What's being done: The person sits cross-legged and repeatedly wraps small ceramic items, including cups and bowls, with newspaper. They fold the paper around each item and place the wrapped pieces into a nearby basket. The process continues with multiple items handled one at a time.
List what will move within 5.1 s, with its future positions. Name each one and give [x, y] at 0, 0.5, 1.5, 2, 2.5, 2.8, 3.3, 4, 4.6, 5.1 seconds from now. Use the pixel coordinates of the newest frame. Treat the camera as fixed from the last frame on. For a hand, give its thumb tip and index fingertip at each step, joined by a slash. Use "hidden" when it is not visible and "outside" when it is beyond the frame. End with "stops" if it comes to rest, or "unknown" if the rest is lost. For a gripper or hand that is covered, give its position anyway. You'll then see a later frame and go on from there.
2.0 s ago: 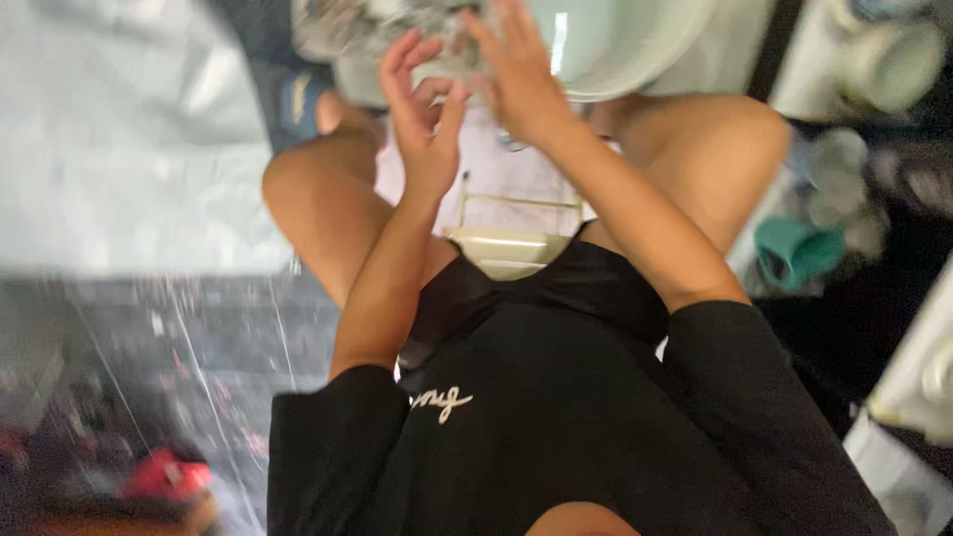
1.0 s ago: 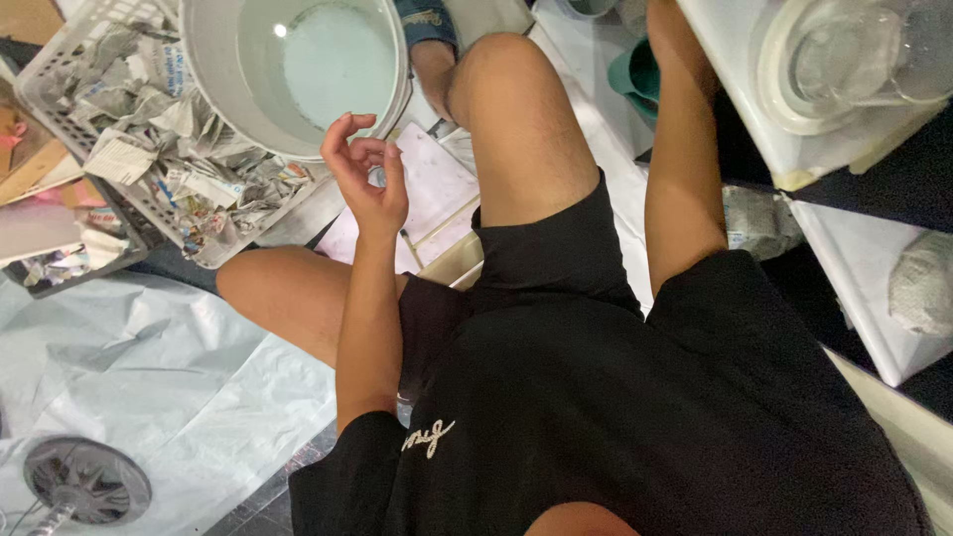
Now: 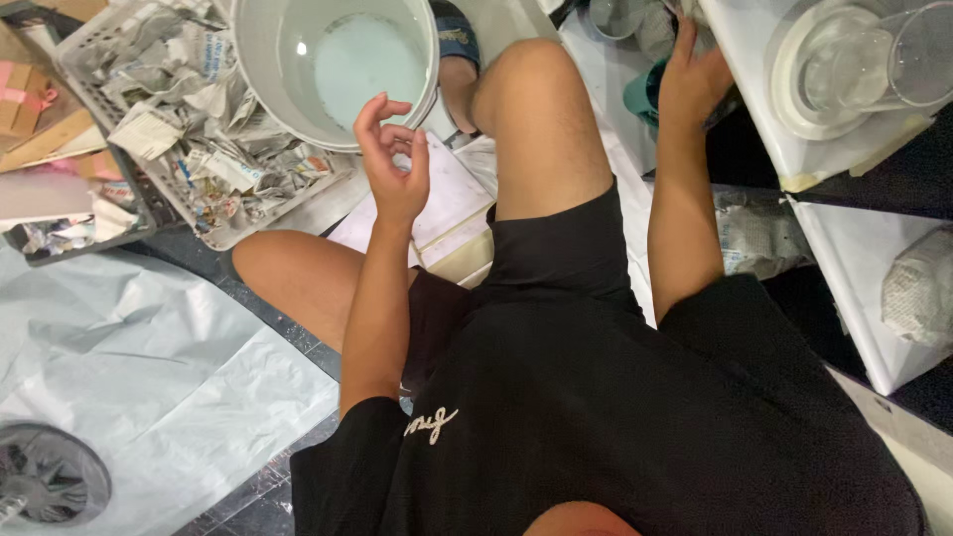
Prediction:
newspaper sheet with blue headlines: [688, 21] [677, 40] [412, 137] [335, 166] [355, 132] [358, 117] [305, 113] [306, 104] [340, 136] [415, 72]
tall clear drinking glass: hidden hidden hidden hidden hidden [405, 202] [339, 166] [344, 161] [361, 186] [410, 169]
left hand: [421, 132]/[382, 94] [422, 133]/[388, 94] [419, 199]/[439, 159] [385, 196]/[345, 177] [374, 186]/[378, 159] [398, 188]/[380, 156] [385, 174]/[329, 162] [394, 192]/[317, 170] [392, 200]/[364, 166] [380, 175]/[403, 162]
right hand: [690, 18]/[735, 3] [663, 84]/[681, 91] [436, 115]/[401, 72] [341, 116]/[325, 100] [357, 106]/[342, 78] [360, 85]/[347, 47] [410, 115]/[406, 117] [363, 143]/[335, 94] [383, 83]/[359, 45] [403, 142]/[405, 85]

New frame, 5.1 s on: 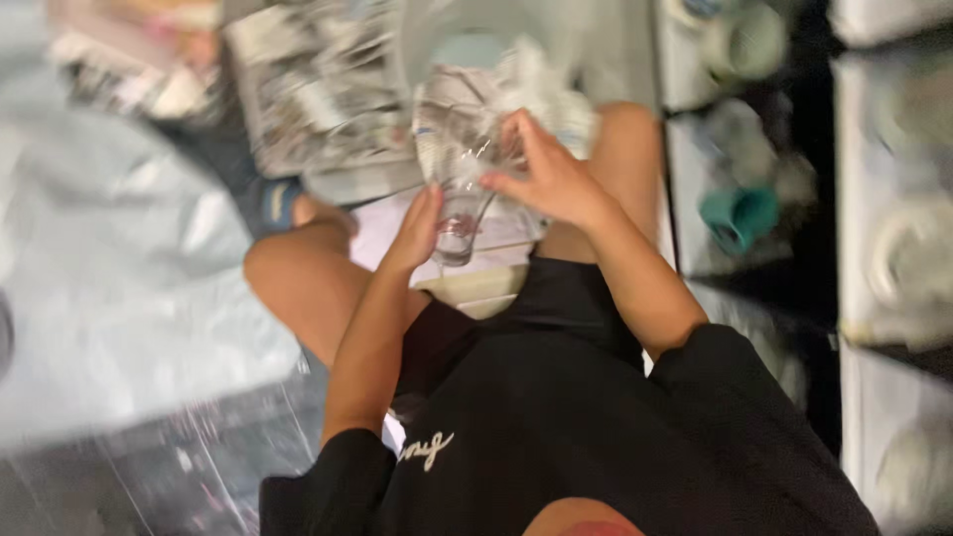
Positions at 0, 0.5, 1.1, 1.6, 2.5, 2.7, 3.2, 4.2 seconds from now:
newspaper sheet with blue headlines: [499, 116] [503, 157] [527, 133] [537, 125] [554, 111] [562, 67] [433, 145] [350, 145]
tall clear drinking glass: [466, 201] [604, 226] [750, 148] hidden hidden hidden hidden hidden
left hand: [430, 192]/[452, 187] [545, 200]/[553, 189] [561, 169]/[559, 172] [572, 184]/[563, 189] [567, 151]/[567, 155] [518, 127]/[534, 98] [368, 164]/[404, 140] [256, 192]/[257, 167]
right hand: [483, 180]/[502, 131] [669, 239]/[672, 227] [794, 220]/[779, 193] [806, 118]/[833, 119] [812, 91]/[826, 89] [756, 144]/[808, 143] [453, 178]/[466, 73] [413, 75]/[412, 75]

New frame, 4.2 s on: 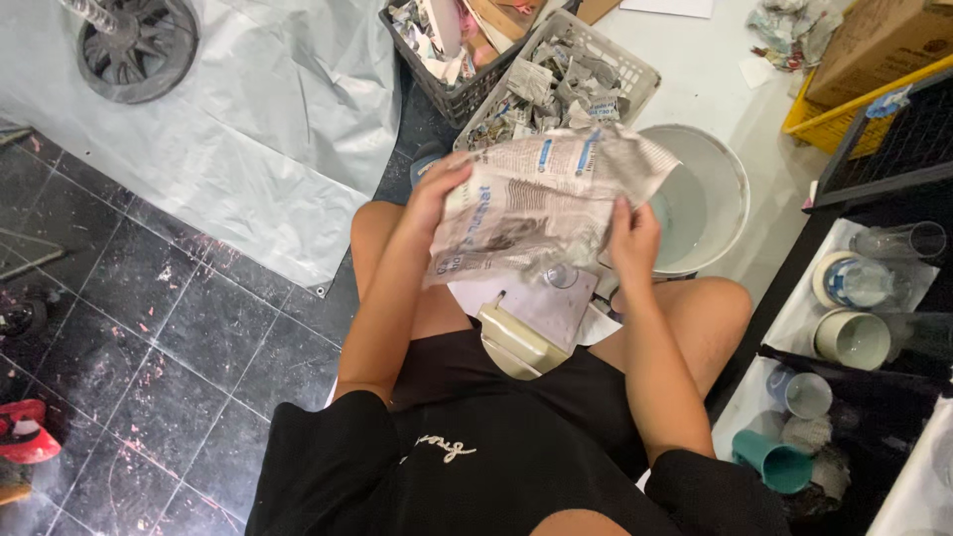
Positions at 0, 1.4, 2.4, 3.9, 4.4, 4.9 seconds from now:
newspaper sheet with blue headlines: [539, 201] [515, 200] [499, 186] [570, 203] [565, 243] [516, 248]
left hand: [461, 171]/[472, 157] [448, 163]/[448, 157] [420, 149]/[417, 140] [494, 220]/[494, 206] [498, 224]/[493, 227] [524, 213]/[532, 221]
right hand: [618, 203]/[614, 202] [589, 211]/[593, 190] [593, 222]/[588, 216] [653, 207]/[650, 198] [648, 225]/[655, 235] [542, 269]/[547, 224]

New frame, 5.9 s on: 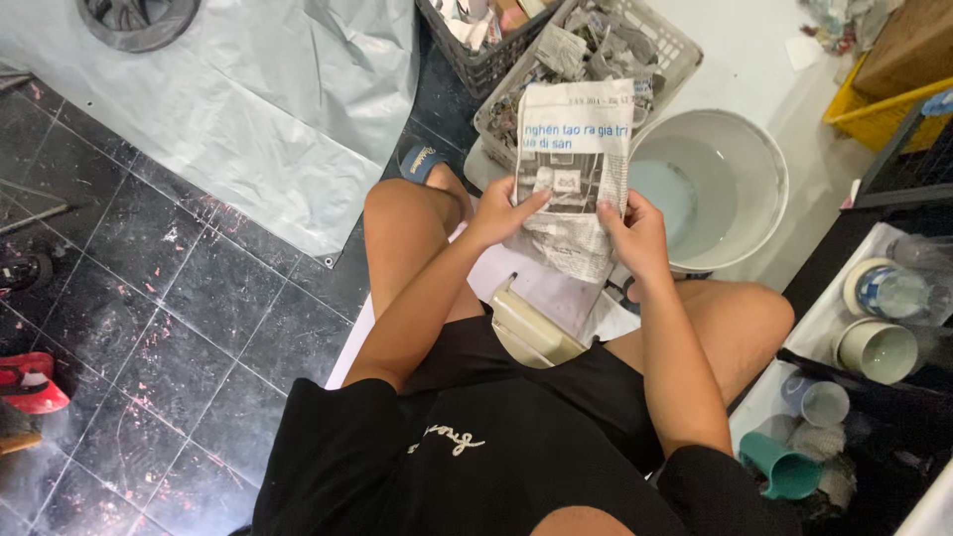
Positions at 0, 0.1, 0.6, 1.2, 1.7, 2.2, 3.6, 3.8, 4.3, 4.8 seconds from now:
newspaper sheet with blue headlines: [572, 176] [575, 178] [582, 172] [591, 232] [581, 218] [577, 205] [495, 250] [516, 232] [579, 226] [576, 231]
left hand: [544, 194]/[544, 186] [547, 196]/[547, 188] [543, 192]/[546, 188] [530, 203]/[546, 203] [522, 168]/[545, 161] [548, 187]/[549, 179] [436, 258]/[436, 245] [461, 241]/[457, 244] [533, 230]/[555, 193] [570, 232]/[572, 223]
right hand: [604, 202]/[603, 191] [613, 195]/[607, 190] [629, 196]/[623, 192] [638, 205]/[634, 206] [651, 214]/[627, 211] [599, 210]/[607, 198] [553, 225]/[545, 213] [597, 210]/[581, 207] [618, 231]/[622, 202] [595, 232]/[604, 203]

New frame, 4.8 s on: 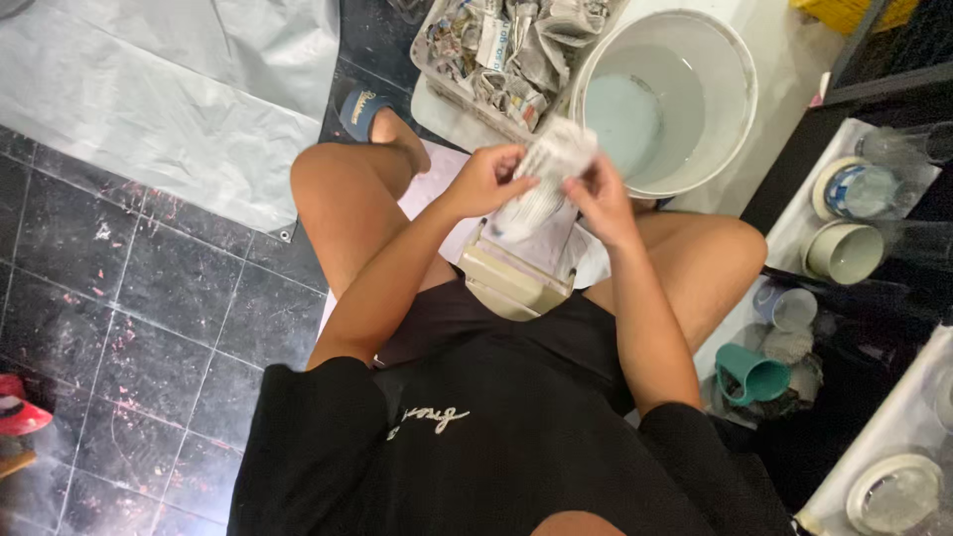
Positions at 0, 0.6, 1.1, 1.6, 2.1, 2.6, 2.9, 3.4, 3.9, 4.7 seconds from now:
newspaper sheet with blue headlines: [542, 180] [512, 138] [532, 137] [549, 170] [550, 167] [552, 156] [554, 152] [552, 153] [554, 152] [553, 162]
left hand: [536, 182]/[537, 171] [509, 113]/[514, 109] [527, 144]/[528, 129] [512, 160]/[544, 155] [535, 150]/[536, 133] [539, 161]/[544, 144] [537, 157]/[543, 142] [533, 157]/[538, 143] [534, 176]/[539, 150] [520, 165]/[547, 135]
right hand: [562, 179]/[570, 144] [525, 187]/[526, 192] [543, 167]/[541, 155] [584, 144]/[565, 140] [555, 160]/[559, 149] [560, 162]/[556, 146] [563, 160]/[560, 144] [558, 158]/[559, 140] [561, 158]/[563, 142] [556, 164]/[564, 131]

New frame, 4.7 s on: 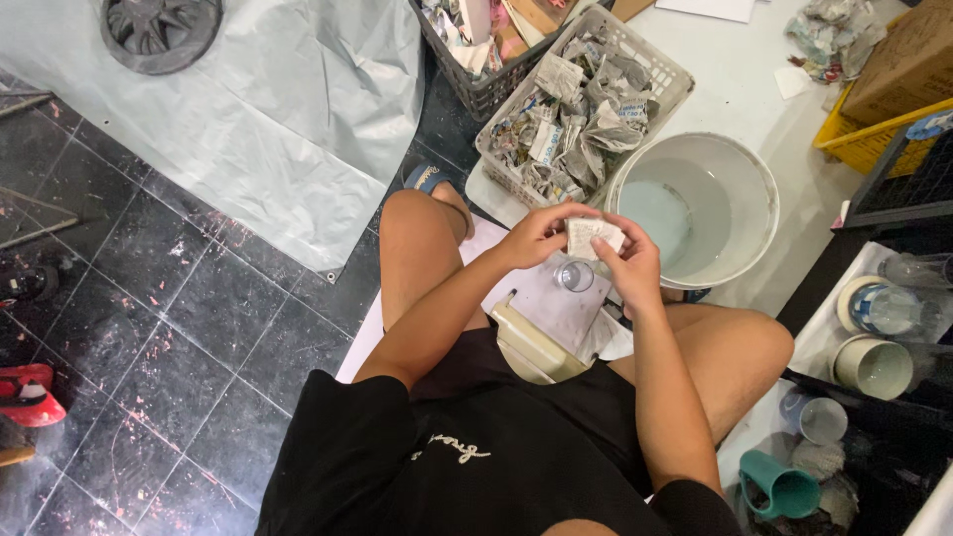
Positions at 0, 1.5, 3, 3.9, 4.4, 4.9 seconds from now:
newspaper sheet with blue headlines: [593, 240] [682, 190] hidden hidden hidden hidden
small newspaper-wrapped bundle: [817, 459] [817, 459] hidden [826, 440] [639, 242] [542, 225]
left hand: [564, 238]/[590, 216] [575, 299]/[583, 281] [662, 309]/[687, 308] [662, 312]/[684, 309] [596, 208]/[641, 234] [521, 214]/[549, 200]
right hand: [595, 242]/[604, 217] [690, 208]/[700, 189] [779, 417]/[798, 435] [808, 467]/[821, 471] [632, 278]/[638, 267] [542, 244]/[560, 211]

